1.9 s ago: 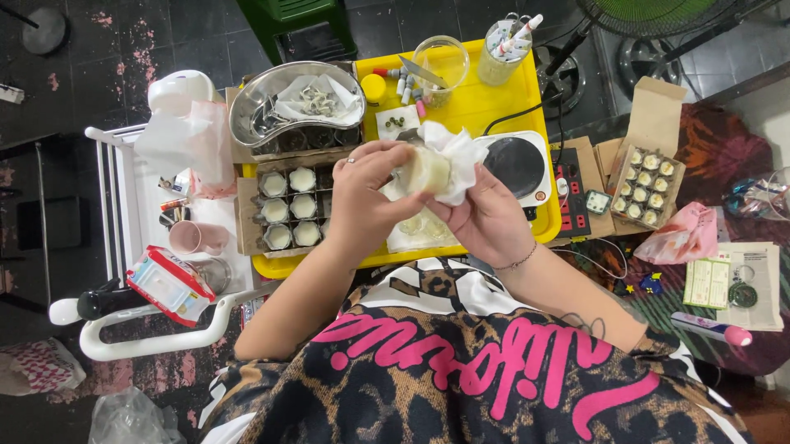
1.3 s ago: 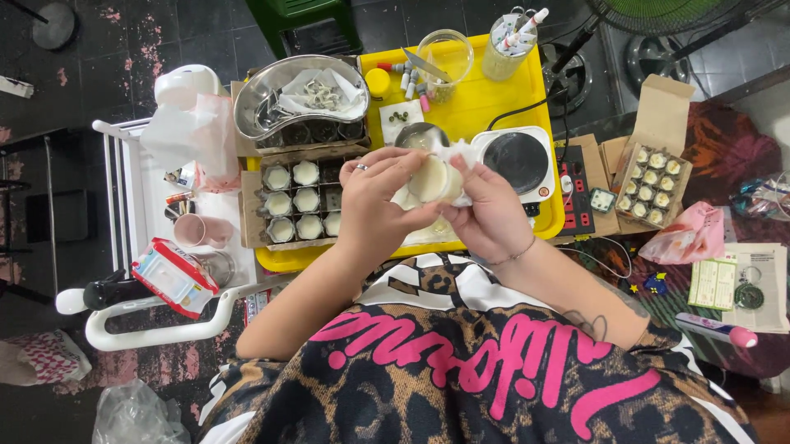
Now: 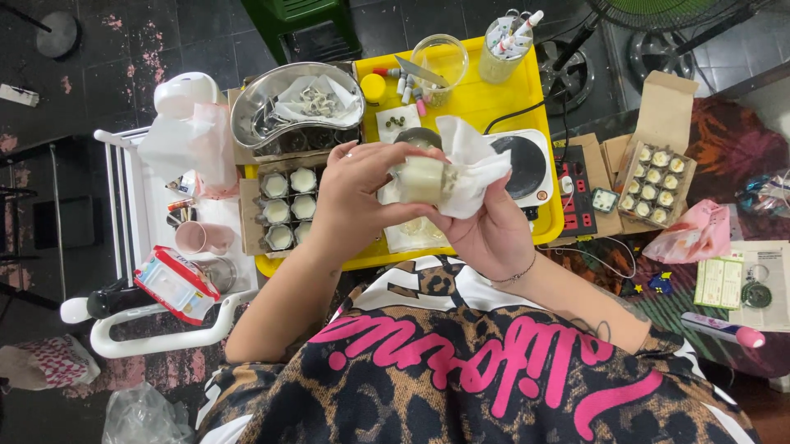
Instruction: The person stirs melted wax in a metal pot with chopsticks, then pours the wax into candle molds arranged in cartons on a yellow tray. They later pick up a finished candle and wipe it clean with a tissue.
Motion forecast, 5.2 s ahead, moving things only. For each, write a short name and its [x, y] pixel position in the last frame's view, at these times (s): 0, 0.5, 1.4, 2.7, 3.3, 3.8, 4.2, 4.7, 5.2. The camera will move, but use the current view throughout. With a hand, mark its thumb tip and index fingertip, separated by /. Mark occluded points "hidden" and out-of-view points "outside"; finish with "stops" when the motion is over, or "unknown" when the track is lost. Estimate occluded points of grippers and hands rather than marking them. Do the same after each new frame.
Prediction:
cream candle in a glass holder: [422, 180] [423, 183] [437, 194] [425, 181] [398, 172] [411, 180] [427, 191] [428, 197] [419, 171]
white tissue: [469, 170] [452, 183] [459, 192] [458, 164] [453, 187] [450, 183] [454, 184] [456, 202] [455, 175]
left hand: [430, 215]/[420, 153] [431, 214]/[419, 151] [438, 217]/[426, 155] [434, 200]/[413, 154] [404, 205]/[388, 137] [414, 218]/[398, 147] [434, 222]/[414, 155] [430, 229]/[420, 161] [429, 201]/[402, 139]
right hand: [501, 169]/[450, 144] [459, 191]/[451, 161] [457, 164]/[430, 153] [450, 190]/[451, 193] [488, 159]/[473, 149] [465, 198]/[462, 146] [459, 201]/[468, 179] [457, 187]/[434, 157] [454, 200]/[457, 170]

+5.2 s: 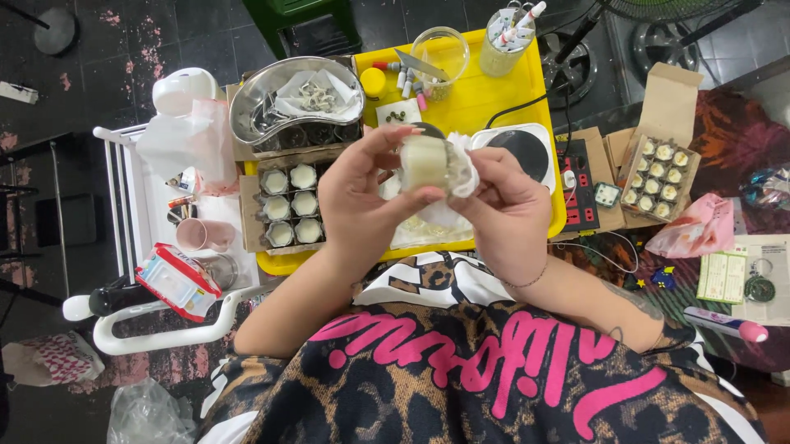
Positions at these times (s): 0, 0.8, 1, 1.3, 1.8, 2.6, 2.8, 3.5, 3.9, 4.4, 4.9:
cream candle in a glass holder: [426, 165] [425, 158] [435, 166] [443, 180] [447, 181] [445, 204] [445, 203] [407, 176] [373, 178] [246, 240] [164, 312]
white tissue: [462, 169] [489, 173] [486, 165] [476, 170] [496, 162] [486, 189] [500, 163] [512, 223] [519, 222] hidden hidden
left hand: [436, 196]/[408, 132] [426, 186]/[415, 126] [443, 195]/[422, 131] [462, 209]/[433, 146] [451, 220]/[436, 148] [463, 235]/[444, 176] [458, 238]/[439, 180] [416, 202]/[401, 150] [384, 203]/[363, 153] [267, 253]/[225, 222] [189, 316]/[138, 299]
right hand: [461, 194]/[465, 164] [512, 159]/[514, 143] [511, 175]/[499, 158] [466, 203]/[476, 193] [507, 128]/[498, 124] [490, 192]/[464, 167] [500, 156]/[478, 145] [506, 236]/[510, 229] [511, 238]/[517, 232] [334, 199]/[339, 191] [190, 153]/[193, 149]

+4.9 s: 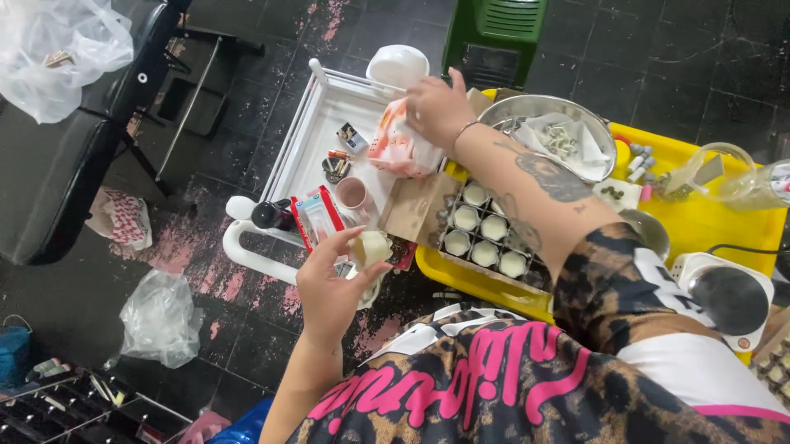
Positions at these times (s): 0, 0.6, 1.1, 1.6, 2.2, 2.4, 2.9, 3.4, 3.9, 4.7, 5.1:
cream candle in a glass holder: [370, 250] [510, 222] [685, 269] [731, 289] [715, 274] [725, 274] [731, 276] [743, 286] [760, 312] [741, 283] [761, 289]
white tissue: [413, 109] [535, 245] [681, 295] [676, 325] [713, 297] [745, 290] outside [759, 306] outside [789, 320] outside
left hand: [388, 266]/[357, 229] [519, 242]/[494, 195] [682, 295]/[702, 251] [721, 316]/[751, 270] [708, 295]/[734, 257] [723, 297]/[739, 249] [729, 305]/[730, 242] [741, 318]/[743, 254] [746, 344]/[771, 280] [736, 304]/[745, 251] [752, 318]/[761, 258]
right hand: [412, 122]/[416, 120] [561, 203]/[525, 205] [694, 260]/[650, 237] [689, 258]/[665, 244] [696, 284]/[683, 272] [717, 293]/[715, 285] [781, 285]/[784, 267] [722, 316]/[755, 286] [757, 333]/[789, 315] [759, 322]/[782, 293] [772, 317]/[775, 279]

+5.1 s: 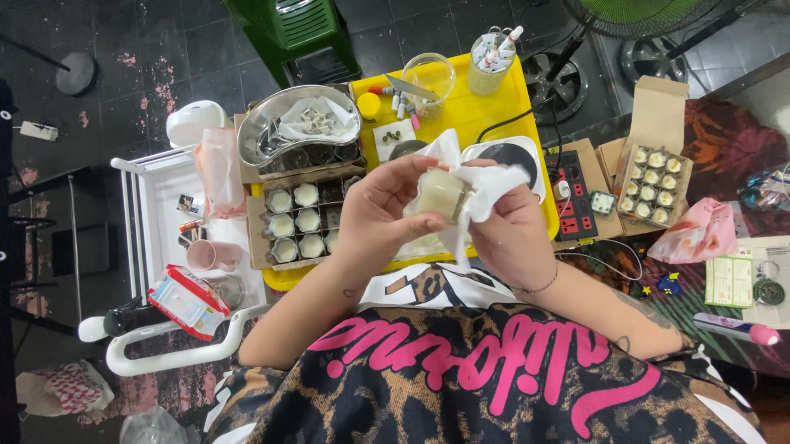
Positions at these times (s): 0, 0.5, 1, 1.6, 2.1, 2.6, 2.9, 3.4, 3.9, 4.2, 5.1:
cream candle in a glass holder: [442, 196] [449, 183] [429, 172] [439, 189] [449, 194] [473, 166] [508, 176] [514, 160] [516, 163] [517, 162] [521, 151]
white tissue: [478, 187] [481, 180] [464, 189] [478, 193] [483, 216] [495, 215] [538, 196] [578, 198] [611, 215] [622, 211] [394, 263]
left hand: [440, 228]/[435, 167] [450, 203]/[445, 153] [422, 183]/[424, 147] [452, 213]/[430, 161] [471, 221]/[447, 168] [466, 172]/[474, 142] [516, 195]/[505, 147] [527, 180]/[530, 141] [514, 179]/[527, 149] [530, 177]/[528, 129] [313, 226]/[383, 200]
right hand: [475, 210]/[469, 173] [474, 210]/[482, 173] [480, 199]/[480, 178] [465, 191]/[438, 171] [468, 199]/[458, 176] [503, 218]/[511, 199] [556, 185]/[529, 163] [607, 201]/[599, 182] [644, 217]/[637, 200] [651, 210]/[644, 190] [412, 250]/[395, 236]

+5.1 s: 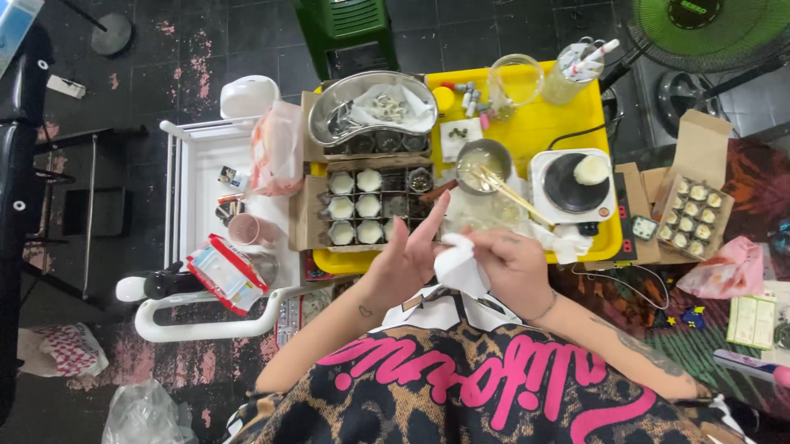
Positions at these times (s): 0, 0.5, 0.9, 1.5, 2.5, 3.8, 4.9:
white tissue: [459, 264] [380, 249] [342, 248] [362, 260] hidden hidden hidden
pair of wooden chopsticks: [513, 197] [513, 197] [512, 193] [491, 169] [522, 176] [526, 177] [505, 201]
small clear glass candle holder: hidden [468, 230] [468, 230] [468, 230] [463, 231] [456, 231] [453, 223]
left hand: [392, 217]/[451, 200] [378, 245]/[383, 230] [342, 239]/[346, 229] [360, 244]/[365, 230] [475, 241]/[444, 227] [464, 243]/[447, 220] [464, 231]/[452, 206]
right hand: [475, 253]/[462, 237] [483, 251]/[486, 239] [539, 210]/[542, 207] [489, 158]/[489, 165] [517, 171]/[518, 180] [531, 166]/[525, 179] [520, 178]/[512, 198]

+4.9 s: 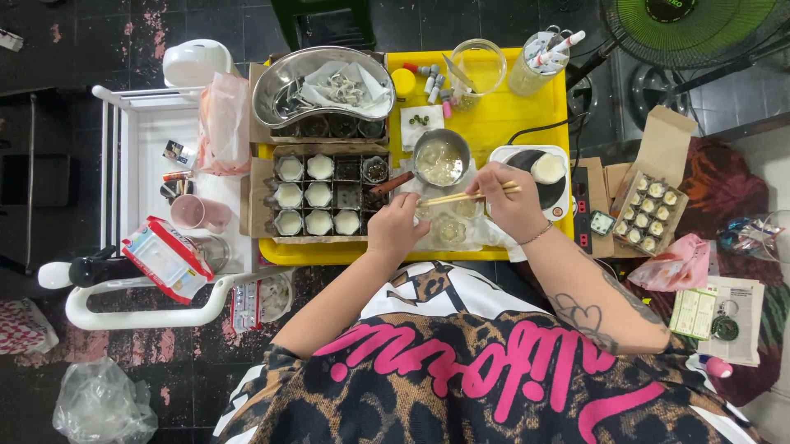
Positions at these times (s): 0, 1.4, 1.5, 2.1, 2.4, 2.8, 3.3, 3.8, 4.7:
pair of wooden chopsticks: [467, 196] [455, 220] [464, 216] [469, 206] [464, 212] [464, 198] [469, 197] [472, 194] [505, 192]
right hand: [484, 173]/[475, 193] [458, 223]/[467, 224] [459, 220]/[470, 221] [492, 180]/[483, 196] [472, 208]/[476, 212] [480, 181]/[476, 190] [489, 172]/[482, 180] [488, 169]/[480, 179] [537, 157]/[526, 169]

